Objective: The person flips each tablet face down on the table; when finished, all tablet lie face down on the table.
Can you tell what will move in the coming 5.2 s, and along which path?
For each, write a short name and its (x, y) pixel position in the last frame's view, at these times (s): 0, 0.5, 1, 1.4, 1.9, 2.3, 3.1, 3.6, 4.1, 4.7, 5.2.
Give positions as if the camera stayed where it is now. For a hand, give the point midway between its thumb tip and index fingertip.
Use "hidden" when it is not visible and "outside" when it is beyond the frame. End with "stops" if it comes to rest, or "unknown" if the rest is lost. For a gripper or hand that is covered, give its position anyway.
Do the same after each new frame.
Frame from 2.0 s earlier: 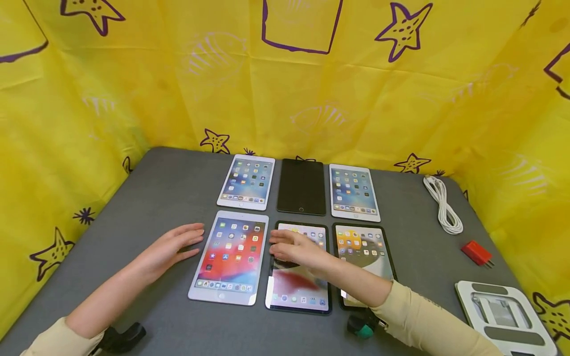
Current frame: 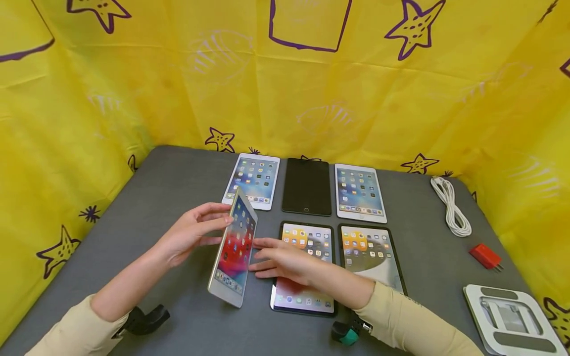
gold tablet with white bezel and red wallpaper: (233, 247) (239, 247) (244, 247) (250, 245) (258, 246) (248, 254) (238, 254) stops
left hand: (225, 214) (234, 215) (243, 217) (249, 279) (260, 287) (262, 297) (256, 296) (254, 295) (255, 294) (275, 266) (274, 244)
right hand: (248, 250) (245, 195) (241, 193) (249, 195) (262, 197) (266, 216) (264, 231) (264, 234) (268, 237) (309, 228) (338, 246)

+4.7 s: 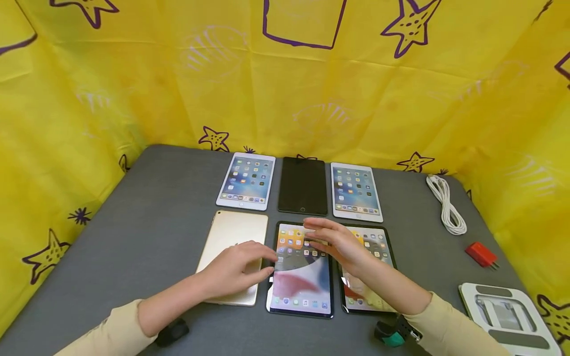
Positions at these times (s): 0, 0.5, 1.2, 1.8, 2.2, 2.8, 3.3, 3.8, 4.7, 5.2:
silver tablet with black bezel: (301, 267) (301, 267) (301, 267) (298, 264) (294, 260) (288, 256) (289, 254) (296, 254) (301, 255) (305, 255)
left hand: (271, 268) (269, 245) (265, 242) (266, 240) (266, 236) (270, 229) (282, 230) (294, 233) (299, 234) (314, 277)
right hand: (305, 229) (335, 247) (333, 251) (328, 251) (317, 249) (303, 249) (296, 249) (302, 226) (292, 202) (296, 202)

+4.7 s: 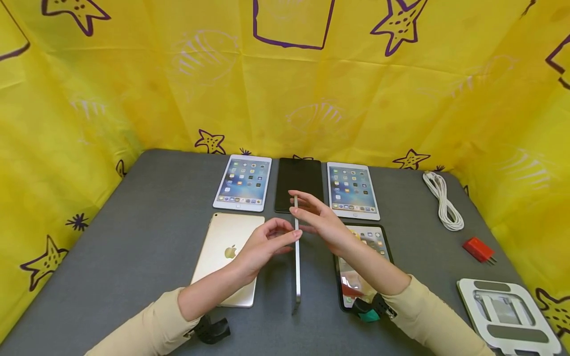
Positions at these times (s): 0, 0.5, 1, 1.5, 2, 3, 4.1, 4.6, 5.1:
silver tablet with black bezel: (297, 254) (300, 254) (304, 254) (310, 255) (312, 259) (300, 263) (296, 260) stops
left hand: (294, 234) (308, 275) (315, 296) (326, 297) (332, 303) (311, 300) (303, 296) (309, 291) (336, 263)
right hand: (287, 201) (290, 202) (300, 203) (312, 205) (323, 214) (327, 231) (322, 240) (331, 235) (373, 237)

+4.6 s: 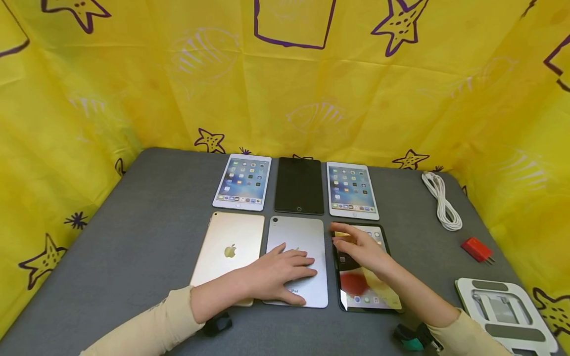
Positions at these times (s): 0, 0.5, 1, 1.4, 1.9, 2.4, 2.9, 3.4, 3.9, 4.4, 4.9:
silver tablet with black bezel: (364, 266) (364, 266) (364, 266) (364, 266) (363, 263) (351, 258) (348, 255) (358, 257) (360, 257) (360, 257) (365, 257)
left hand: (308, 290) (336, 262) (333, 258) (330, 257) (329, 255) (333, 243) (341, 237) (352, 238) (356, 241) (365, 255) (380, 296)
right hand: (330, 235) (373, 236) (388, 250) (389, 249) (385, 249) (364, 249) (353, 248) (352, 237) (350, 203) (349, 204) (359, 204)

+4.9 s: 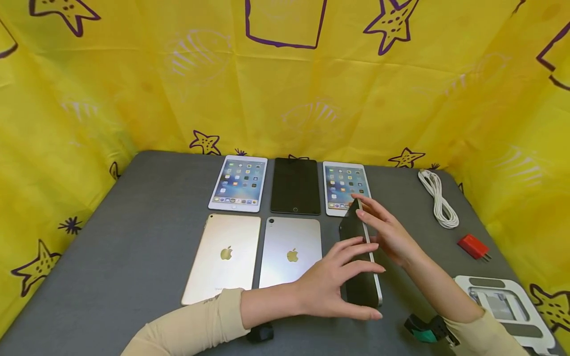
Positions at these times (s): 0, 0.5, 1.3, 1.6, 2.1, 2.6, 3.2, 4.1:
left hand: (376, 296) (382, 298) (378, 296) (359, 292) (347, 290) (346, 290) (346, 289) (276, 203)
right hand: (354, 203) (366, 205) (390, 227) (388, 232) (384, 238) (382, 240) (380, 240) (297, 202)

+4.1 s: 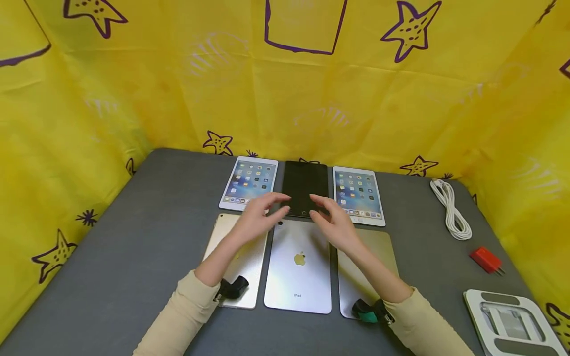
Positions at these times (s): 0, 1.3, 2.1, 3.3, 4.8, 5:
gold tablet with white bezel and blue wallpaper: (249, 183) (249, 184) (249, 179) (259, 171) stops
left hand: (286, 205) (217, 187) (217, 180) (244, 172) (254, 175) (256, 177)
right hand: (307, 205) (261, 197) (259, 199) (259, 183) (257, 160) (257, 161)

